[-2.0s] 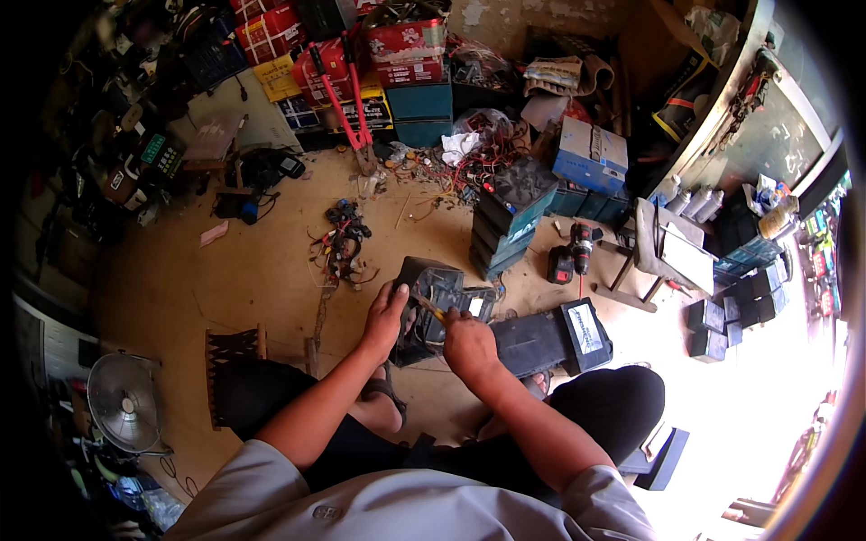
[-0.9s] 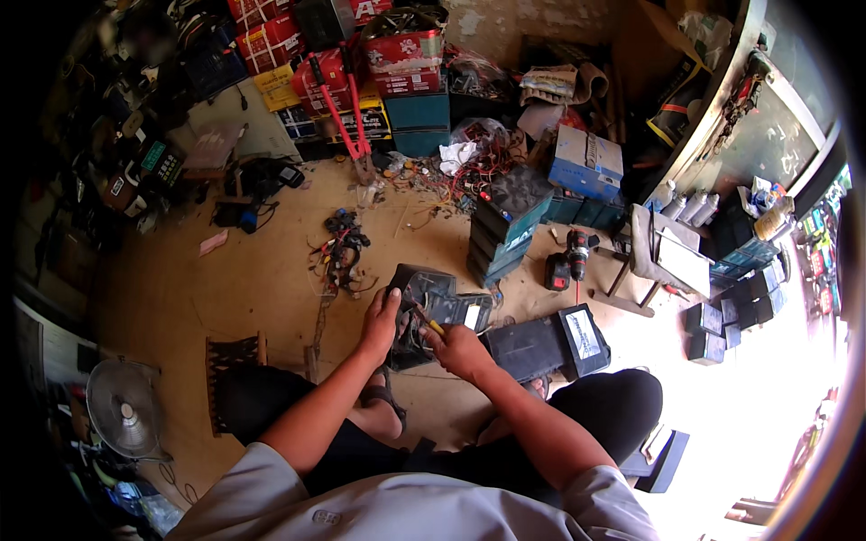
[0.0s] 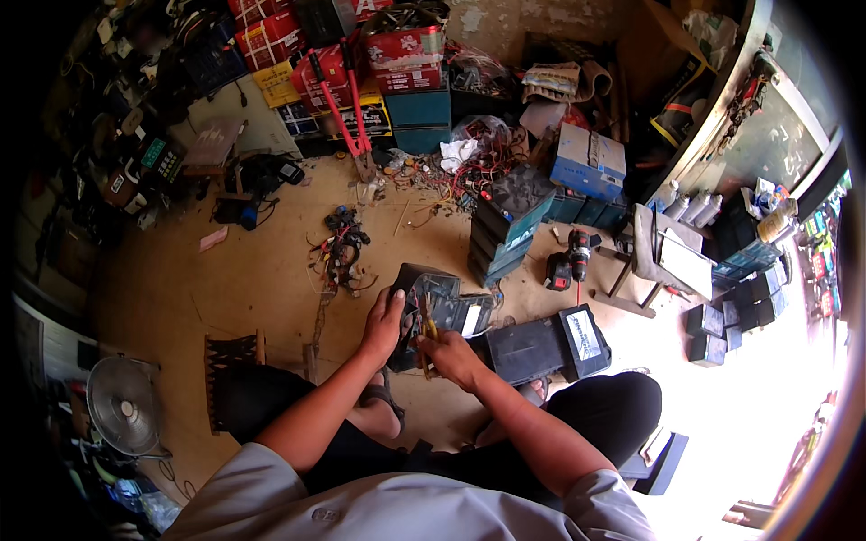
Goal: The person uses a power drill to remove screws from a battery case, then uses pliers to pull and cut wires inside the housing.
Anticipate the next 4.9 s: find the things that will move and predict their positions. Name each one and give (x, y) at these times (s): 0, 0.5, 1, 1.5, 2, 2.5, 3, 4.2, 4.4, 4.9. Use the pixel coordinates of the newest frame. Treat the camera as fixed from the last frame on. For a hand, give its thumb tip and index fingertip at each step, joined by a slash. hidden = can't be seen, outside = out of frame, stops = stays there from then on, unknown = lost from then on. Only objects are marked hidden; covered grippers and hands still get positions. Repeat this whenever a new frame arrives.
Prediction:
yellow-handled pliers: (429, 329) (426, 326) (427, 325) (437, 313) (435, 308) (447, 311) (445, 318) (434, 323) (432, 323) (448, 298)
black battery case half with small white sticker: (440, 310) (441, 309) (441, 310) (441, 310) (437, 314) (445, 306) (436, 307) (439, 310) (436, 306) (404, 312)
wire bundle with tan sleeve: (421, 304) (421, 304) (421, 304) (434, 298) (436, 295) (447, 298) (434, 306) (426, 317) (424, 315) (439, 274)
left hand: (399, 291)/(407, 295) (404, 295)/(409, 294) (406, 297)/(410, 295) (408, 293)/(410, 296) (410, 293)/(411, 300) (424, 299)/(417, 296) (407, 289)/(406, 293) (404, 293)/(411, 299) (400, 289)/(408, 296) (365, 279)/(374, 290)
right hand: (419, 340)/(417, 352) (419, 339)/(413, 348) (423, 342)/(420, 350) (443, 335)/(447, 325) (445, 324)/(449, 319) (445, 317)/(454, 323) (431, 332)/(432, 347) (428, 341)/(442, 329) (430, 336)/(441, 331) (438, 310)/(446, 308)

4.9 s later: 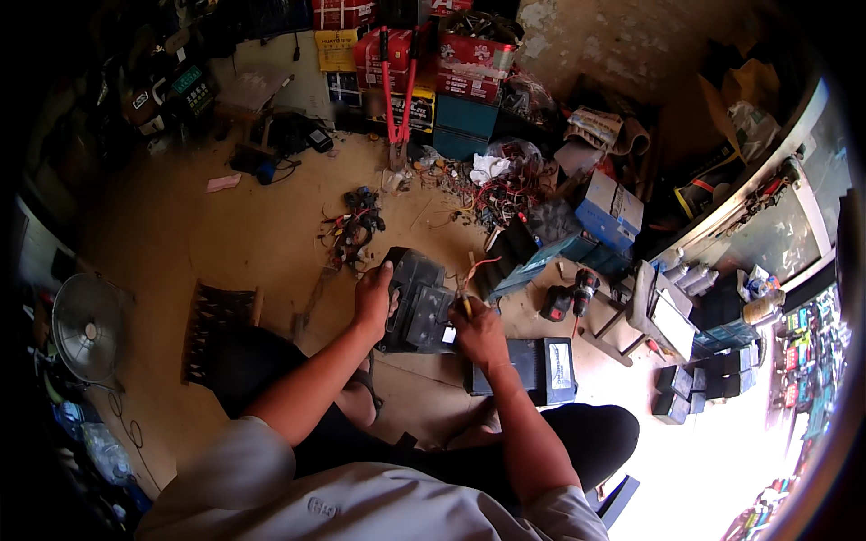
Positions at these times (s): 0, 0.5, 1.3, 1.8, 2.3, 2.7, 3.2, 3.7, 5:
yellow-handled pliers: (464, 303) (526, 304) (527, 304) (530, 302) (500, 309) (469, 329) (466, 329) (469, 337) (564, 290)
wire bundle with tan sleeve: (468, 279) (495, 315) (475, 294) (474, 318) (482, 301) (442, 298) (435, 314) (433, 327) (524, 240)
left hand: (388, 265)/(393, 278) (405, 266)/(400, 277) (438, 300)/(441, 268) (461, 325)/(454, 268) (471, 324)/(468, 312) (436, 285)/(445, 288) (426, 282)/(427, 288) (409, 266)/(413, 274) (487, 167)/(497, 182)
right hand: (453, 312)/(459, 311) (504, 309)/(505, 310) (532, 292)/(527, 285) (506, 304)/(501, 298) (485, 310)/(479, 315) (446, 338)/(449, 341) (447, 346)/(451, 345) (448, 356)/(449, 355) (530, 296)/(526, 296)

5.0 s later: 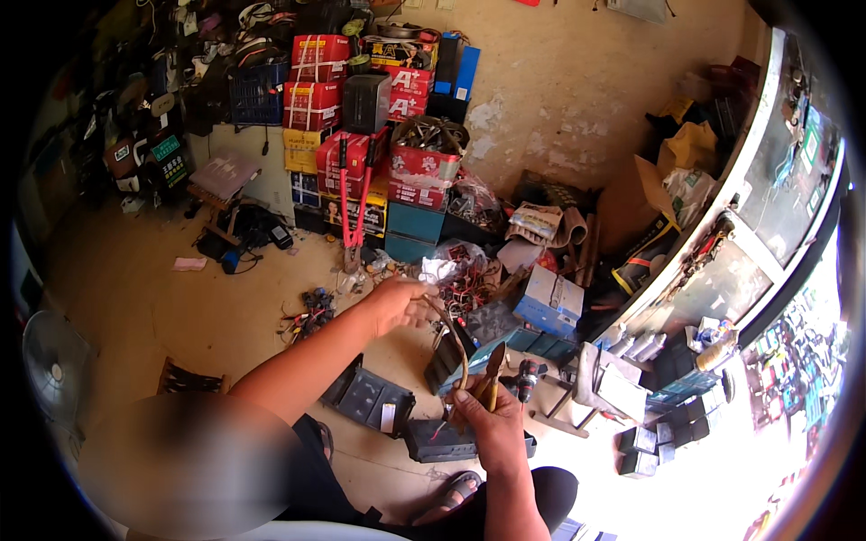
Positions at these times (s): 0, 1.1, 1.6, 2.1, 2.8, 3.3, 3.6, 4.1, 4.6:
yellow-handled pliers: (491, 385) (456, 339) (417, 367) (431, 352) (441, 343) (436, 364) (444, 366) (444, 367) (427, 370)
wire bundle with tan sleeve: (459, 345) (419, 323) (401, 332) (402, 325) (404, 327) (402, 316) (392, 325) (403, 346) (380, 343)
left hand: (427, 281)/(437, 292) (402, 295)/(415, 288) (395, 293)/(414, 311) (380, 280)/(402, 294) (388, 281)/(401, 295) (367, 271)/(382, 277) (333, 257)/(347, 261) (365, 277)/(382, 281) (342, 269)/(346, 267)
right hand: (461, 393)/(459, 392) (431, 342)/(426, 346) (401, 373)/(412, 368) (415, 360)/(418, 361) (422, 352)/(430, 359) (418, 377)/(420, 381) (423, 381)/(420, 375) (419, 376)/(417, 377) (409, 385)/(408, 389)

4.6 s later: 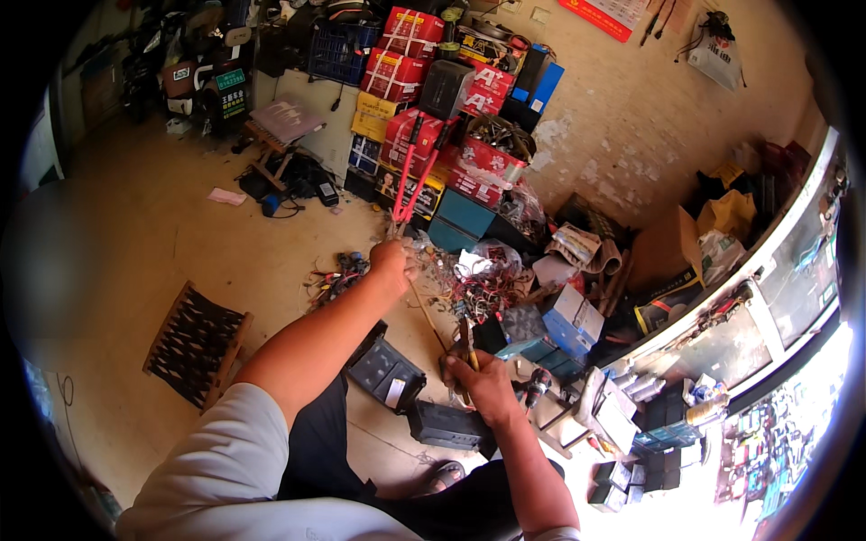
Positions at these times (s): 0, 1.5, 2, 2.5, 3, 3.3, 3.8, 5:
yellow-handled pliers: (471, 352) (532, 356) (548, 355) (624, 374) (516, 352) (515, 355) (485, 368) (494, 333)
wire bundle with tan sleeve: (428, 318) (488, 345) (492, 361) (457, 369) (457, 299) (465, 345) (445, 320) (391, 278)
thin red wire: hidden hidden hidden (568, 383) (505, 327) (503, 326) (480, 349) (493, 323)
left hand: (402, 239)/(408, 239) (490, 359)/(483, 375) (493, 374)/(480, 389) (444, 382)/(440, 392) (458, 310)/(460, 306) (459, 357)/(449, 364) (452, 337)/(445, 346) (416, 269)/(415, 276)
right hand: (451, 362)/(448, 366) (531, 345)/(523, 344) (545, 343)/(541, 343) (629, 365)/(626, 364) (499, 356)/(496, 362) (495, 357)/(490, 360) (468, 371)/(466, 379) (490, 341)/(488, 346)

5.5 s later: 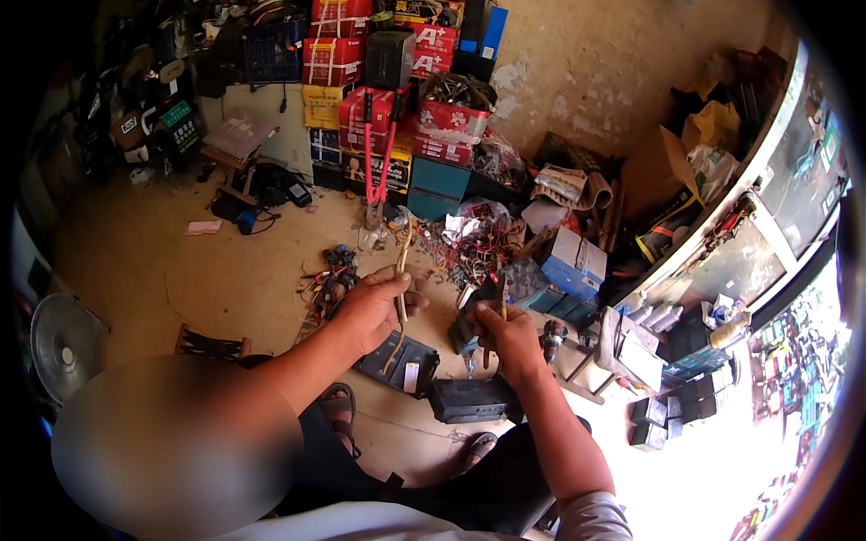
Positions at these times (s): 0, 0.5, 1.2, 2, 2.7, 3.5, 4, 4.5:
yellow-handled pliers: (501, 306) (450, 314) hidden hidden hidden hidden (517, 348) (619, 384)
wire bundle with tan sleeve: (402, 277) (432, 276) (484, 239) (573, 231) hidden hidden hidden hidden
left hand: (404, 275)/(415, 272) (434, 299)/(450, 293) (450, 324)/(439, 285) (465, 351)/(464, 336) (421, 309)/(424, 305) (463, 347)/(468, 351) (502, 350)/(504, 364) (452, 365)/(450, 368)
right hand: (481, 305)/(474, 310) (436, 324)/(451, 318) (478, 288)/(488, 277) (565, 297)/(577, 289) (743, 470)/(764, 467) (529, 373)/(534, 357) (545, 370)/(538, 366) (614, 390)/(607, 392)

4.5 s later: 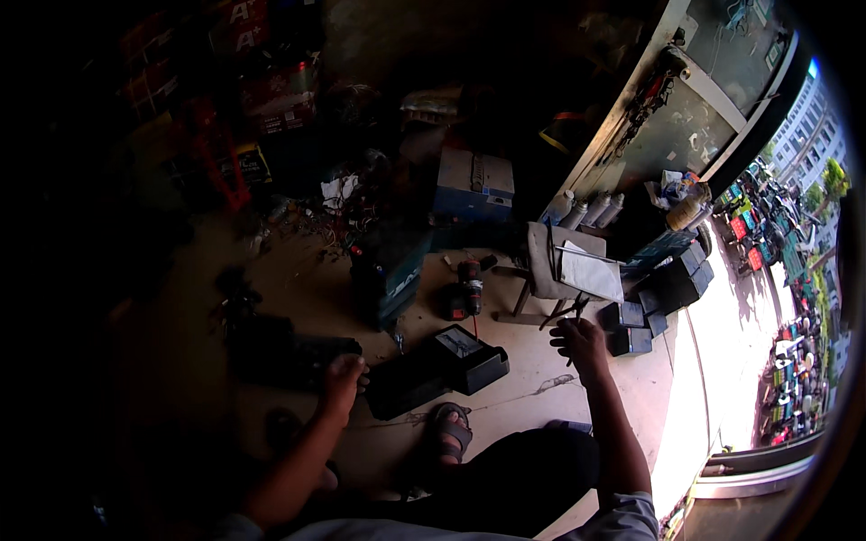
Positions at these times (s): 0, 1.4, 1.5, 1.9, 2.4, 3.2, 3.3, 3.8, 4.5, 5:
yellow-handled pliers: (568, 314) (512, 375) stops
black battery case half with small white sticker: (294, 358) (294, 358) (294, 358) (294, 358) (294, 358) (348, 366) (354, 366) (380, 369) (382, 390) (394, 395)
black battery case half with large label: (437, 371) (438, 394) (436, 400) (437, 379) (359, 351) (315, 369) (302, 371) (292, 376) (306, 386) (322, 391)
left hand: (358, 363)/(361, 364) (376, 405)/(384, 410) (375, 408)/(382, 415) (367, 406)/(361, 401) (362, 400)/(352, 394) (329, 397)/(313, 390) (319, 402)/(307, 398) (300, 408)/(291, 399) (292, 390)/(297, 395) (304, 398)/(295, 408)
right hand: (562, 326)/(554, 329) (495, 401)/(502, 385) (495, 407)/(506, 391) (489, 399)/(469, 418) (353, 426)/(338, 413) (420, 370)/(423, 370) (418, 362)/(419, 367) (388, 374)/(389, 367) (390, 394)/(397, 377) (409, 388)/(408, 385)

